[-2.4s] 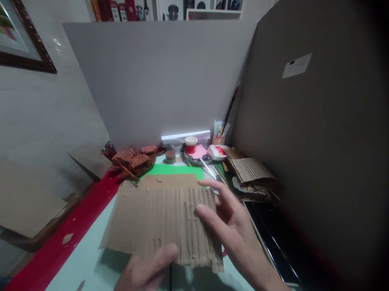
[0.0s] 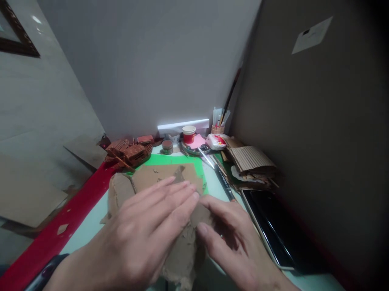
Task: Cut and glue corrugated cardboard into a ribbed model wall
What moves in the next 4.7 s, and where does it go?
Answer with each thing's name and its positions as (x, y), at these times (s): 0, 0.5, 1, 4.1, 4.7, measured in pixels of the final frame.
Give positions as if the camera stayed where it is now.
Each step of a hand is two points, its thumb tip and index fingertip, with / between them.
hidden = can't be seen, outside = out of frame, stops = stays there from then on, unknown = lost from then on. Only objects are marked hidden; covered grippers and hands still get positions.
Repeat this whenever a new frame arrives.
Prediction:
corrugated cardboard sheet: (179, 238) (188, 247) (186, 239) (124, 213) (125, 215)
left hand: (168, 220)/(198, 199) (185, 219)/(202, 202) (182, 218)/(207, 199) (141, 172)/(143, 186) (144, 173)/(147, 188)
right hand: (197, 224)/(183, 212) (201, 217)/(191, 224) (198, 221)/(197, 234) (204, 203)/(194, 186) (199, 209)/(187, 190)

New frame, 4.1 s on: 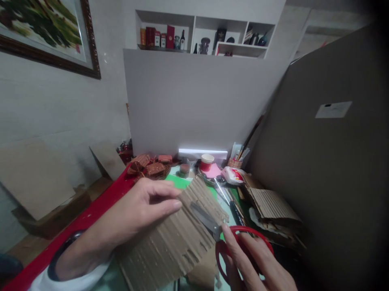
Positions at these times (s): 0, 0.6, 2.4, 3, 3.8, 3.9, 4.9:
corrugated cardboard sheet: (170, 241) (167, 243) (180, 240) (179, 237) (187, 242) (187, 242) (191, 231)
red-handled scissors: (222, 235) (217, 238) (229, 239) (221, 238) (227, 232) (227, 232) (204, 261)
left hand: (185, 203)/(186, 218) (186, 204)/(185, 219) (188, 199)/(182, 218) (193, 197)/(193, 223) (201, 208)/(202, 223) (201, 209)/(203, 223) (193, 202)/(191, 189)
right hand: (229, 247)/(229, 230) (225, 253)/(216, 228) (247, 257)/(234, 239) (225, 254)/(221, 228) (229, 249)/(227, 224) (229, 249)/(228, 225) (251, 236)/(245, 222)

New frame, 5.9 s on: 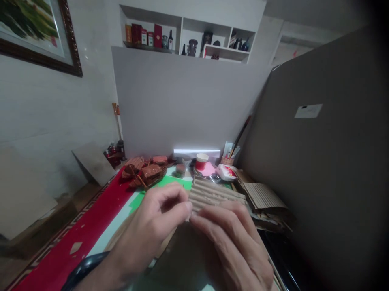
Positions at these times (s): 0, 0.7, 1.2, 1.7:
corrugated cardboard sheet: (188, 242) (186, 233) (184, 211) (161, 226)
left hand: (193, 201)/(180, 218) (187, 200)/(176, 216) (174, 180)/(162, 193) (161, 171)/(155, 178)
right hand: (203, 233)/(190, 218) (205, 233)/(189, 227) unknown

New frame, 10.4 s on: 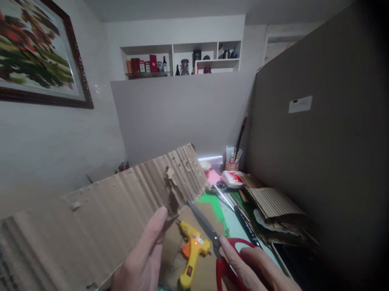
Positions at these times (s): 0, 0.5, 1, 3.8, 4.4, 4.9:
corrugated cardboard sheet: (106, 222) (110, 217) (156, 218) (190, 256) (191, 259) (184, 256)
red-handled scissors: hidden hidden (244, 227) (224, 278) stops
left hand: (164, 206)/(171, 204) (161, 212)/(165, 208) (189, 223)/(200, 221) (198, 233)/(195, 239) (189, 220)/(201, 216) (190, 224)/(198, 214)

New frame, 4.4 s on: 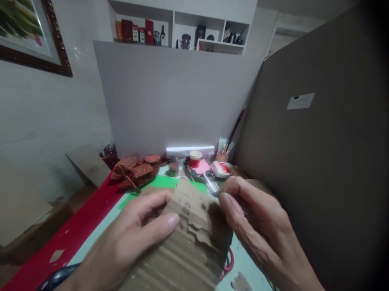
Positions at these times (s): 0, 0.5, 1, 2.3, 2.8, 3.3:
corrugated cardboard sheet: (182, 247) (175, 243) (173, 249) (171, 232) (173, 231) (177, 223)
left hand: (182, 207)/(195, 203) (183, 212)/(191, 201) (183, 208)/(181, 225) (172, 196)/(178, 187) (172, 201)/(173, 190) (173, 200)/(170, 176)
right hand: (224, 196)/(232, 218) (197, 222)/(189, 223) (199, 219)/(192, 226) (209, 214)/(201, 209) (215, 212)/(198, 211) (212, 210)/(200, 200)

